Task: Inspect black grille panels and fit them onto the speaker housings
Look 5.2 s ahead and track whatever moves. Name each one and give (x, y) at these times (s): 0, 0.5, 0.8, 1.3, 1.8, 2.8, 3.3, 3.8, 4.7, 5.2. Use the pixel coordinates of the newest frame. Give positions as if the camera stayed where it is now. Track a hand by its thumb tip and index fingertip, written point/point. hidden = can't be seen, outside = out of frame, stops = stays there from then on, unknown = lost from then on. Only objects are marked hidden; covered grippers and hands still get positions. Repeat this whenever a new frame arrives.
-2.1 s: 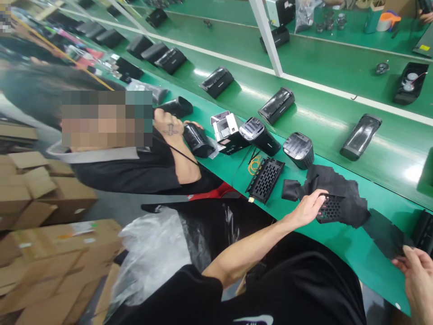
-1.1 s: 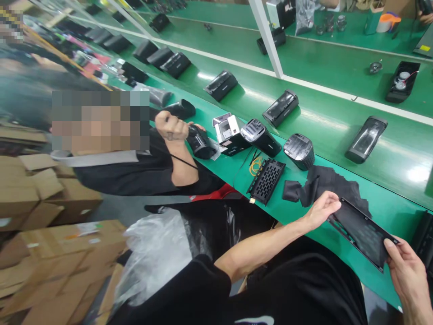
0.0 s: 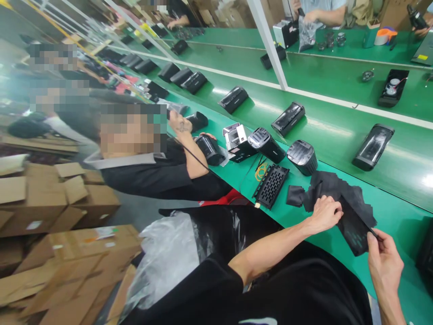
black perforated grille panel: (356, 226) (353, 222) (346, 223) (346, 220) (348, 222) (353, 229) (354, 230) (357, 229) (350, 193) (345, 185)
black mesh fabric sheet: (354, 227) (351, 224) (344, 225) (343, 222) (346, 224) (353, 230) (354, 231) (357, 230) (350, 193) (344, 184)
black speaker housing: (373, 147) (373, 147) (373, 147) (373, 147) (373, 147) (373, 147) (373, 147) (373, 147) (373, 147) (366, 135)
left hand: (343, 214)/(339, 215) (340, 208)/(332, 202) (333, 198)/(327, 203) (337, 208)/(334, 209) (332, 200)/(329, 192) (340, 212)/(342, 204) (340, 208)/(343, 203) (335, 202)/(343, 198) (335, 194)/(348, 190) (326, 172)/(349, 176)
right hand: (370, 232)/(371, 232) (367, 232)/(369, 232) (360, 230)/(361, 230) (354, 225)/(354, 224) (367, 233)/(366, 229) (376, 239)/(378, 242) (380, 240)/(382, 240) (385, 241)/(384, 242) (405, 179)/(411, 184) (370, 145)/(383, 146)

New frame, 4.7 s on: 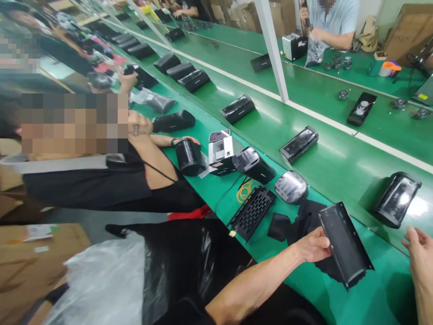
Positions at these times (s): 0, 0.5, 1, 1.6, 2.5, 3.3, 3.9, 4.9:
black perforated grille panel: (346, 244) (339, 230) (353, 227) (356, 235) hidden hidden outside (357, 279)
black mesh fabric sheet: (345, 244) (339, 229) (354, 226) hidden hidden hidden hidden hidden
black speaker housing: (396, 199) (370, 182) (376, 257) (355, 307) hidden hidden outside (359, 280)
left hand: (328, 245)/(343, 236) (320, 213)/(345, 219) (340, 219)/(368, 218) (353, 244)/(378, 227) (359, 263)/(373, 190) (377, 272)/(396, 251) (363, 307)/(358, 216) (347, 240)/(338, 222)
right hand: (403, 227)/(407, 231) (368, 181)/(380, 182) (385, 236)/(413, 204) (368, 258)/(407, 218) outside outside outside unknown

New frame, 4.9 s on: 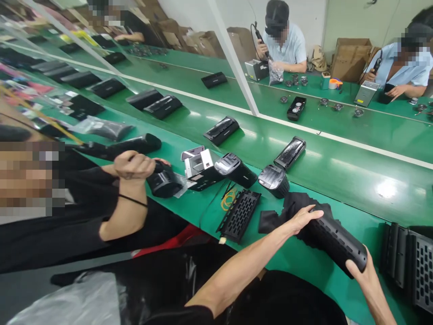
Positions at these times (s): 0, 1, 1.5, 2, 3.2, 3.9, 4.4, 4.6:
black perforated grille panel: (336, 239) (379, 172) stops
black speaker housing: (336, 237) (378, 172) stops
black perforated grille panel: hidden hidden hidden hidden (334, 228) (333, 233) (337, 237) (337, 237)
black mesh fabric sheet: hidden hidden hidden hidden (330, 245) (331, 235) (336, 238) (336, 238)

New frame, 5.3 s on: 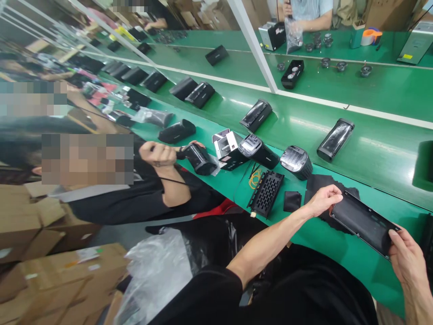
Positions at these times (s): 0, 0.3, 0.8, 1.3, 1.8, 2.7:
black perforated grille panel: (365, 223) (364, 223) (360, 217) (356, 212) (360, 214) (365, 217)
black mesh fabric sheet: (363, 224) (363, 224) (359, 218) (355, 212) (359, 215) (364, 218)
left hand: (347, 197)/(340, 197) (346, 197)/(339, 197) (345, 198)/(336, 195) (342, 192)/(335, 191) (340, 193)/(335, 192) (338, 208)/(339, 192)
right hand: (387, 228)/(387, 226) (387, 228)/(387, 227) (387, 225)/(391, 228) (413, 228)/(414, 227) unknown

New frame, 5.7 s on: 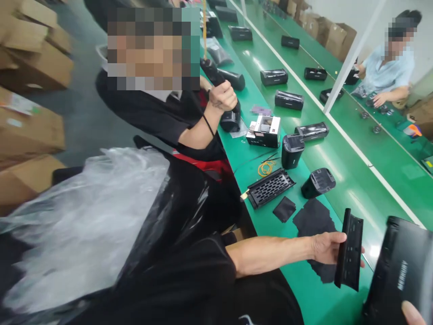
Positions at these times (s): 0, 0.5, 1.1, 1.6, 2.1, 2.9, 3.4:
black perforated grille panel: (350, 250) (353, 260) (356, 250) (361, 274) (372, 270) (351, 286) (347, 286)
black speaker housing: hidden (372, 270) (378, 257) (397, 281) (406, 285) (374, 280) (369, 278)
left hand: (346, 242)/(360, 256) (358, 258)/(365, 258) (370, 246)/(375, 231) (370, 239)/(396, 212) (355, 227)/(365, 245) (342, 267)/(355, 226) (340, 251)/(348, 225)

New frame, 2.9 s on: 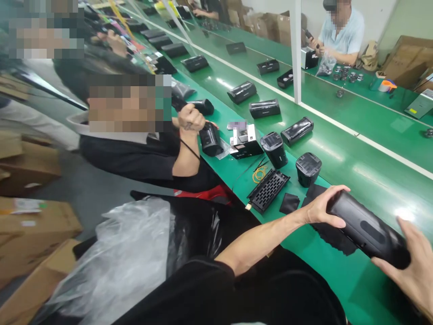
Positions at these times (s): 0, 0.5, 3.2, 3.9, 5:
black perforated grille panel: hidden hidden (272, 189) (271, 190) (310, 227)
black mesh fabric sheet: hidden hidden hidden (327, 212) (312, 220)
left hand: (346, 230)/(351, 191) (343, 218)/(347, 193) (261, 186)/(262, 183) (258, 199)/(250, 206) (294, 217)/(291, 217)
right hand: (374, 253)/(395, 219) (377, 252)/(392, 236) unknown

